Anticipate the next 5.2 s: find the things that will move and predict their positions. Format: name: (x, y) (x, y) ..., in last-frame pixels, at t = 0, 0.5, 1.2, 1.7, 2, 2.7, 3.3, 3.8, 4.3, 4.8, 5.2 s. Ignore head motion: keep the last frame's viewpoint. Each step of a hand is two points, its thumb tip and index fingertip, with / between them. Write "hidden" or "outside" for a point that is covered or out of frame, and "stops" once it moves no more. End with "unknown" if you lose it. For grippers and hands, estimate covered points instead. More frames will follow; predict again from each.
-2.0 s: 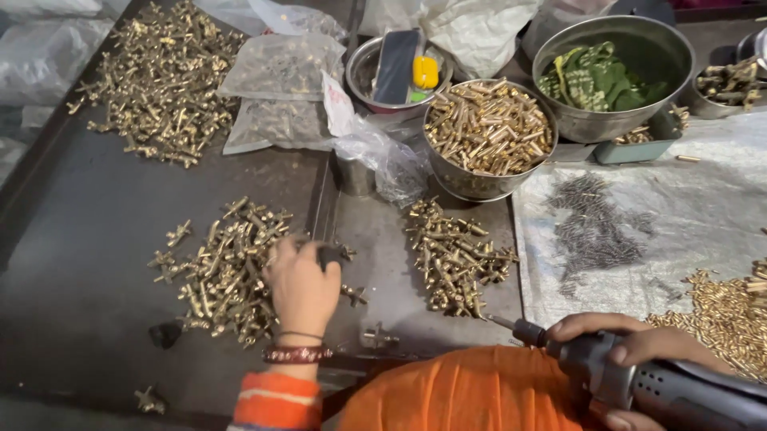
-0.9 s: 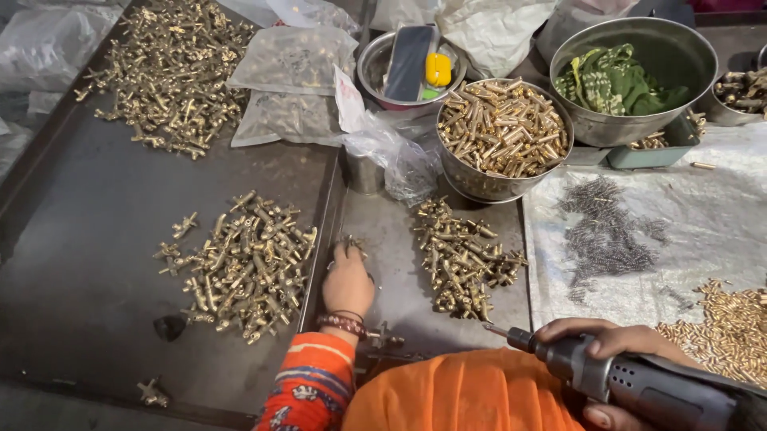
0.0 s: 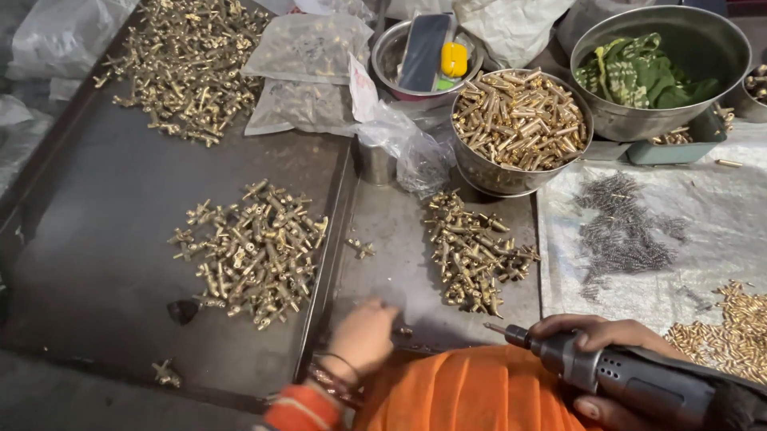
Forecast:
electric screwdriver: (616, 370) (627, 380) (587, 349) (613, 317) (633, 331) (663, 320) (671, 335) (673, 354) (658, 361) (589, 379) (596, 375)
brass valve fitting: (400, 329) (433, 285) (426, 281) (469, 278) (470, 271) (474, 282) (479, 297) (483, 313) hidden hidden hidden
left hand: (380, 331)/(393, 315) (413, 273)/(425, 286) (418, 289)/(426, 267) (473, 246)/(485, 264) (469, 234)/(493, 271) (471, 243)/(502, 265) (476, 260)/(507, 274) (481, 283)/(508, 289) (434, 293)/(451, 274) (456, 253)/(463, 222) (455, 241)/(465, 235)
right hand: (575, 398)/(574, 348) (587, 408)/(584, 354) (553, 374)/(553, 324) (565, 342)/(576, 286) (577, 354)/(595, 293) (638, 347)/(626, 282) (651, 360)/(635, 293) (651, 381)/(635, 311) (627, 387)/(615, 325) (544, 399)/(553, 350) (551, 387)/(561, 343)

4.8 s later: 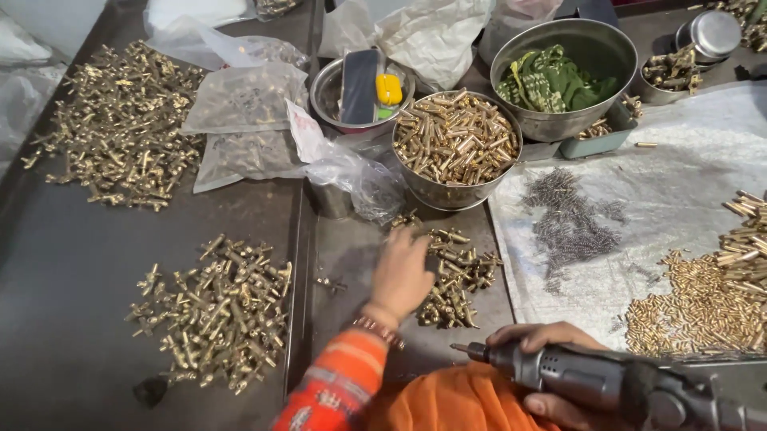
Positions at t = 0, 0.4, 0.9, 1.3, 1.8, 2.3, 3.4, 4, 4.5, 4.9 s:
electric screwdriver: (563, 370) (569, 364) (577, 336) (595, 360) (602, 386) (588, 383) (586, 333) (607, 348) (583, 358) (582, 317)
brass valve fitting: hidden (429, 237) (449, 297) (453, 302) (460, 313) (455, 317) hidden hidden hidden hidden
brass valve fitting: hidden hidden hidden hidden hidden hidden (396, 231) (458, 309) (425, 306) (434, 297)
left hand: (424, 269)/(425, 237) (421, 257)/(430, 249) (447, 271)/(456, 288) (448, 268)/(470, 297) (452, 284)/(473, 294) (438, 294)/(458, 304) (390, 241)/(398, 223) (458, 278)/(477, 304) (425, 269)/(456, 295) (429, 265)/(460, 275)
right hand: (527, 399)/(526, 349) (532, 385)/(533, 339) (541, 363)/(543, 310) (554, 384)/(562, 329) (550, 405)/(565, 347) (542, 405)/(547, 348) (547, 359)/(549, 309) (568, 376)/(569, 322) (549, 383)/(551, 323) (570, 327)/(555, 285)

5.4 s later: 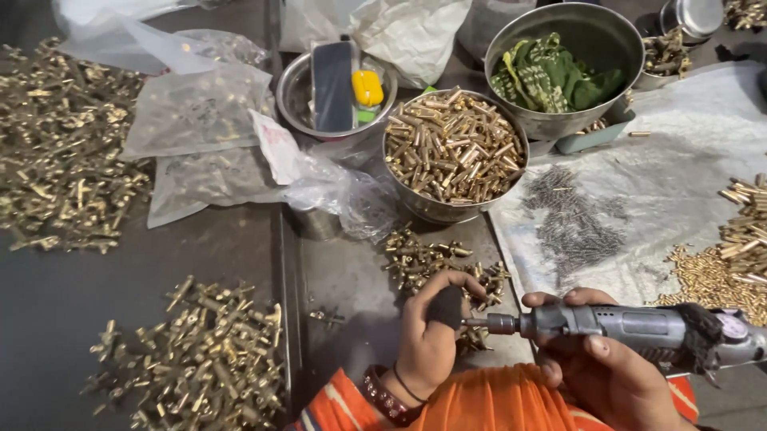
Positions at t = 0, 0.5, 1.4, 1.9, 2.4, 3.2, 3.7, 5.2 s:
electric screwdriver: (611, 327) (555, 362) (548, 335) (563, 369) (562, 381) (573, 388) (563, 376) (524, 414)
brass valve fitting: hidden hidden (426, 293) (428, 305) (431, 308) (431, 308) (433, 303) (456, 328)
left hand: (453, 297)/(478, 293) (334, 279)/(333, 242) (425, 265)/(440, 283) (420, 269)/(446, 293) (423, 277)/(449, 290) (419, 274)/(445, 289) (419, 265)/(452, 284) (453, 298)/(478, 314)
right hand: (596, 340)/(574, 296) (498, 382)/(499, 341) (510, 359)/(516, 310) (515, 387)/(525, 339) (515, 402)/(523, 355) (526, 408)/(533, 359) (517, 401)/(525, 351) outside

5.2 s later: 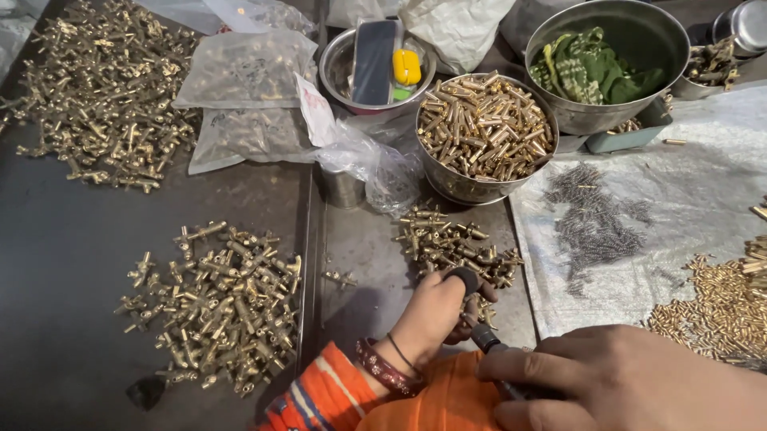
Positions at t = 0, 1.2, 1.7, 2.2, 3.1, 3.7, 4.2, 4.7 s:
electric screwdriver: (527, 385) (572, 404) (583, 394) (590, 325) (665, 373) (641, 383) (633, 373) (626, 380)
brass valve fitting: (467, 308) (441, 296) (428, 298) (550, 350) (494, 295) (489, 291) stops
left hand: (469, 279)/(491, 297) (441, 264)/(475, 284) (424, 267)/(440, 263) (600, 365)/(591, 285) (486, 255)/(514, 274) (489, 256)/(516, 271) (484, 250)/(510, 265) (490, 247)/(512, 264)
right hand: outside/(510, 410) (571, 423)/(543, 388) (575, 400)/(546, 375) (532, 356)/(529, 352) (583, 380)/(612, 335) (562, 391)/(588, 346) (552, 385)/(579, 338) (544, 389)/(576, 349)

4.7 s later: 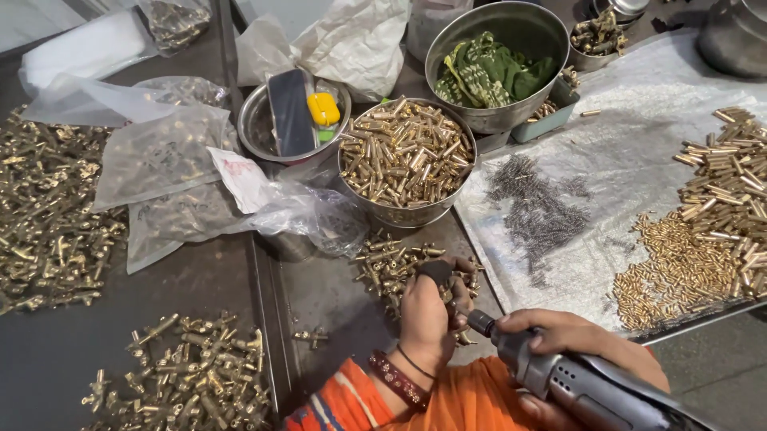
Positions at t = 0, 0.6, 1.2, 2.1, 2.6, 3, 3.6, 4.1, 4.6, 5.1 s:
electric screwdriver: (569, 378) (567, 386) (561, 399) (599, 374) (622, 374) stops
brass valve fitting: (451, 299) (450, 300) (455, 303) (523, 247) (551, 226) (523, 298) (511, 309) (493, 299) (510, 282) (512, 288)
small brass pin: hidden hidden hidden hidden hidden hidden hidden (625, 229) (535, 192) (535, 192)
left hand: (442, 261)/(467, 271) (440, 264)/(468, 273) (440, 266)/(469, 276) (542, 258)/(549, 214) (578, 236)/(571, 184) (524, 233)/(553, 257) (511, 242)/(552, 255) (488, 242)/(523, 261) (534, 298)/(530, 249) (505, 305)/(511, 261)
right hand: (518, 394)/(535, 346) (518, 396)/(534, 349) (519, 403)/(517, 361) (570, 352)/(551, 324) (608, 317)/(584, 276) (540, 286)/(531, 267) (530, 299)/(524, 274) (617, 239)/(620, 220) (715, 243)/(718, 233) (696, 235)/(703, 230)

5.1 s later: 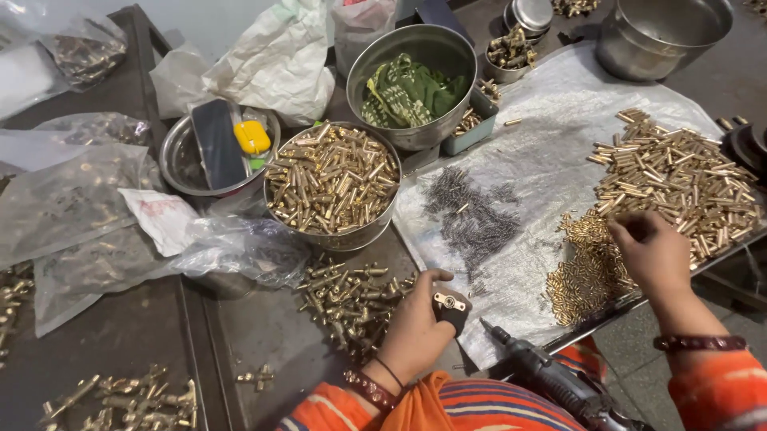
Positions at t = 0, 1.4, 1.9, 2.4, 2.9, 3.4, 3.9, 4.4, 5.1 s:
electric screwdriver: (554, 376) (554, 376) (554, 376) (554, 376) (554, 376) (554, 376) (554, 376) (554, 376) (570, 370)
brass valve fitting: (449, 303) (455, 323) (464, 335) (444, 315) (440, 313) (444, 317) (450, 333) (454, 347) (462, 334)
left hand: (445, 321)/(446, 276) (463, 345)/(479, 328) (462, 314)/(473, 339) (445, 299)/(457, 323) (433, 284)/(450, 319) (434, 289)/(451, 308) (446, 302)/(460, 321) (465, 323)/(469, 331) (489, 344)/(490, 327)
right hand: (606, 229)/(612, 224) (473, 314)/(470, 303) (473, 322)/(467, 311) (566, 264)/(570, 257) (547, 260)/(552, 254) (460, 323)/(458, 308) (463, 332)/(465, 322) (583, 355)/(589, 336) (621, 398)/(617, 360)

